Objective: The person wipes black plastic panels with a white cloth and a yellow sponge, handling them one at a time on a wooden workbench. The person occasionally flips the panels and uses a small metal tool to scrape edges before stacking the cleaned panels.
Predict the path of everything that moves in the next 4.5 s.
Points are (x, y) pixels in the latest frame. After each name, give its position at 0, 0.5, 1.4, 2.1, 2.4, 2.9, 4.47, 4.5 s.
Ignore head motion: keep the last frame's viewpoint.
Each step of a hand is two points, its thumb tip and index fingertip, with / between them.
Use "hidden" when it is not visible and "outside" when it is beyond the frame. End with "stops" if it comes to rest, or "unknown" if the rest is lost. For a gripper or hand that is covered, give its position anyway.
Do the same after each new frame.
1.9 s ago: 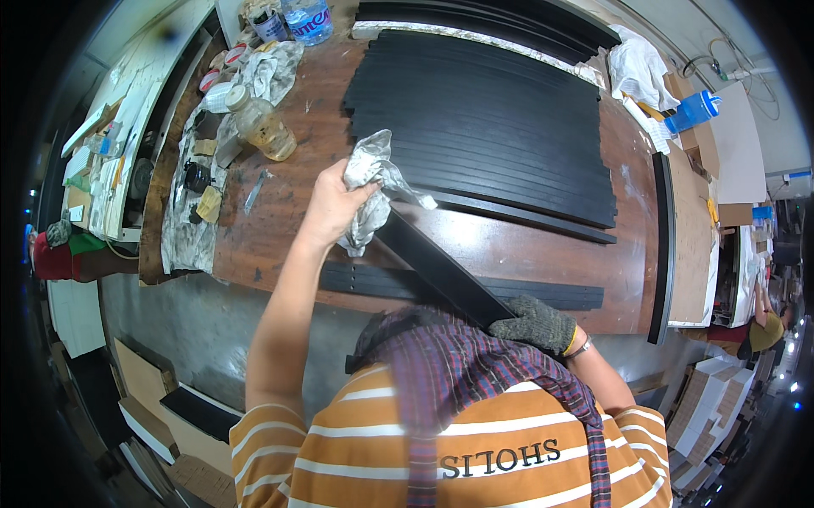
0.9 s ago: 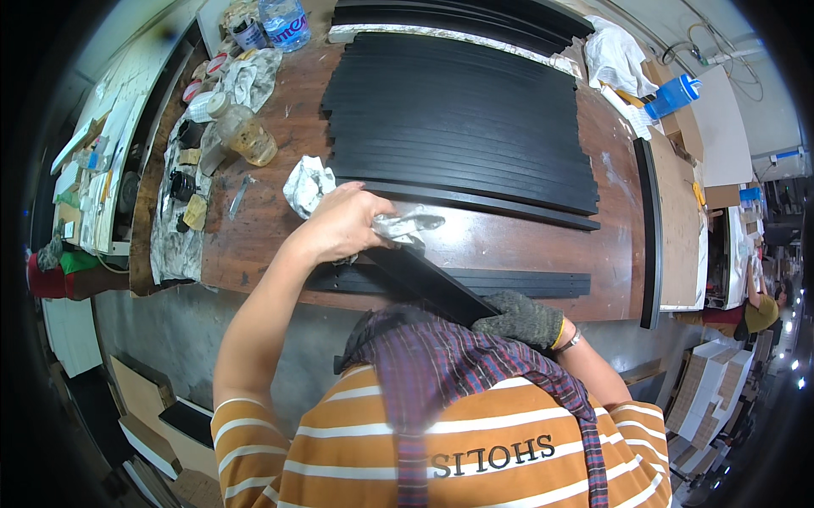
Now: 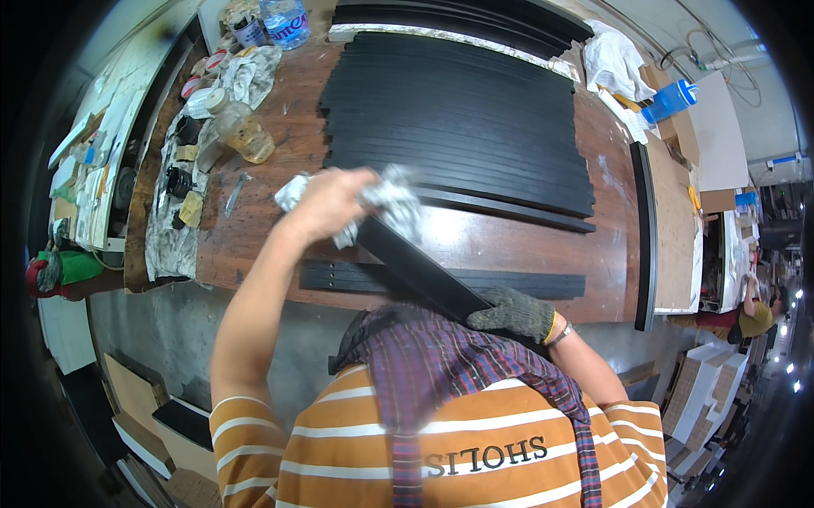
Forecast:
stained white cloth: (375, 203) (218, 196) (221, 228) (375, 214) (342, 178) (299, 146) (272, 227) (272, 227)
long black plastic panel: (426, 273) (424, 242) (467, 210) stops
long black plastic panel: (464, 274) (464, 274) (426, 271) (435, 241) (448, 245) (443, 260) (460, 235) (458, 236)
left hand: (376, 207)/(371, 190) (208, 188)/(206, 180) (215, 227)/(209, 216) (389, 260)/(378, 211) (325, 199)/(335, 173) (314, 174)/(321, 155) (211, 217)/(200, 210) (206, 217)/(194, 210)
right hand: (479, 322)/(460, 312) (480, 316)/(476, 307) (480, 272)/(480, 255) (485, 264)/(482, 249) (484, 295)/(501, 266) (490, 314)/(508, 289) (541, 293)/(546, 257) (537, 293)/(542, 257)

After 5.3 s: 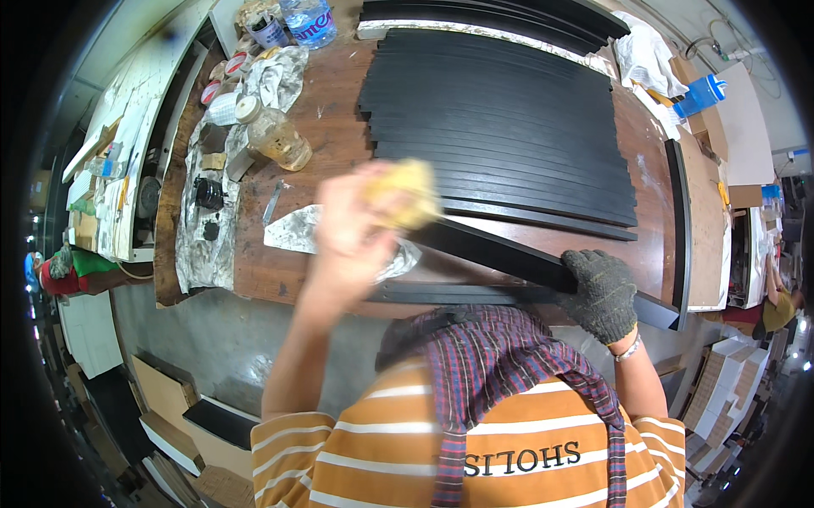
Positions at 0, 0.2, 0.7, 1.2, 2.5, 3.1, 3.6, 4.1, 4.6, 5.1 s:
stained white cloth: (312, 234) (312, 234) (312, 234) (312, 234) (351, 182) (515, 209) (449, 227) (442, 242) stops
yellow sponge: (404, 194) (524, 257) (501, 237) (244, 209) (225, 233) (225, 233) (225, 233) (225, 233) (225, 233) (225, 218)
long black plastic panel: (521, 260) (547, 270) (526, 265) (511, 254) (488, 258) (533, 122) (632, 182) (587, 182) (484, 238) (452, 220)
left hand: (380, 231)/(393, 197) (484, 266)/(519, 256) (448, 253)/(487, 233) (242, 229)/(237, 205) (316, 126)/(323, 114) (563, 148)/(553, 130) (471, 179)/(460, 166) (469, 225)/(473, 175) (337, 235)/(334, 208) (240, 235)/(220, 222)
right hand: (559, 294)/(567, 263) (563, 293)/(570, 265) (552, 291)/(561, 261) (556, 293)/(567, 262) (532, 313)/(555, 281) (621, 144)/(616, 106) (719, 141)/(704, 130) (651, 176)/(629, 183) (549, 281)/(555, 244) (503, 297)/(521, 255)

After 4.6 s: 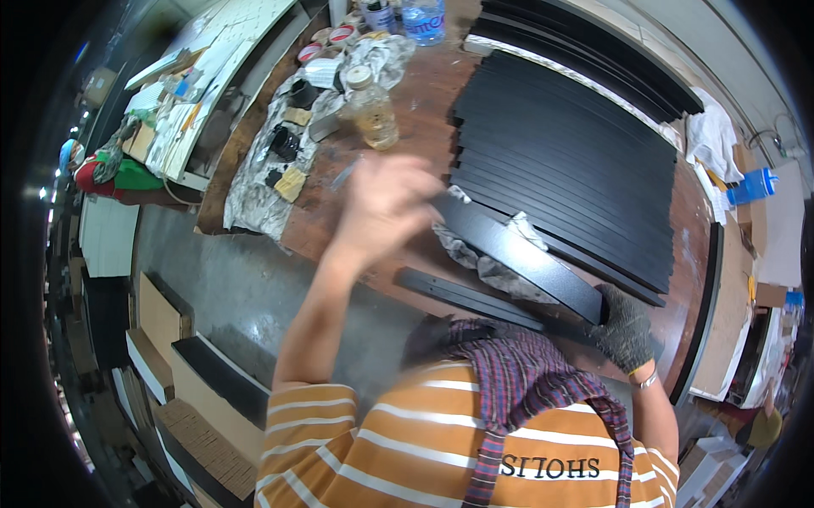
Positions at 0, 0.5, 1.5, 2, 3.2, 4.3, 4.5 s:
stained white cloth: (493, 264) (493, 264) (493, 264) (493, 264) (493, 264) (403, 140) (415, 159)
yellow sponge: (290, 184) (296, 171) (366, 143) (513, 245) (290, 192) stops
long black plastic panel: (534, 264) (511, 240) (521, 264) (536, 283) (537, 276) (524, 297) (526, 290)
left hand: (407, 219)/(413, 194) (304, 191)/(289, 173) (354, 166)/(361, 141) (472, 257)/(504, 245) (362, 200)/(357, 176) (409, 143)/(405, 127) (412, 151)/(411, 129)
right hand: (581, 319)/(596, 287) (537, 322)/(563, 289) (550, 337)/(578, 305) (570, 330)/(591, 299) (578, 347)/(597, 324) (556, 374)/(573, 352) (556, 370)/(574, 349)

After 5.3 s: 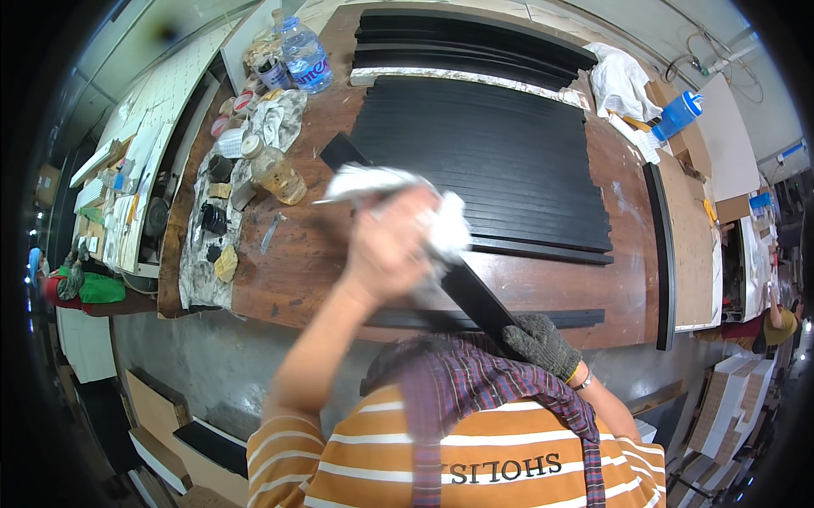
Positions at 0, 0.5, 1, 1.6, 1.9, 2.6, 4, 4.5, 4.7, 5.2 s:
stained white cloth: (420, 210) (324, 150) (397, 167) (507, 330) (568, 190) (502, 266) (323, 247) stops
yellow sponge: (226, 263) (226, 263) (226, 263) (226, 263) (226, 263) (226, 263) (224, 260) (226, 260) (288, 249) (328, 226)
long black plastic panel: (460, 286) (448, 263) (475, 278) (530, 183) (555, 160) (601, 194) (472, 280) (461, 277) (461, 277) (467, 282)
left hand: (431, 252)/(437, 222) (318, 185)/(315, 153) (411, 217)/(438, 200) (481, 329)/(502, 320) (524, 214)/(544, 166) (478, 280)/(488, 265) (255, 255)/(238, 249) (237, 268)/(219, 259) (300, 272)/(273, 245) (336, 254)/(324, 223)
right hand: (500, 344)/(494, 329) (502, 342)/(501, 317) (503, 351)/(502, 327) (534, 263)/(535, 246) (553, 189)/(551, 164) (624, 180)/(598, 172) (520, 336)/(539, 319) (509, 339)/(527, 316) (505, 343)/(524, 317) (503, 346)/(523, 322)

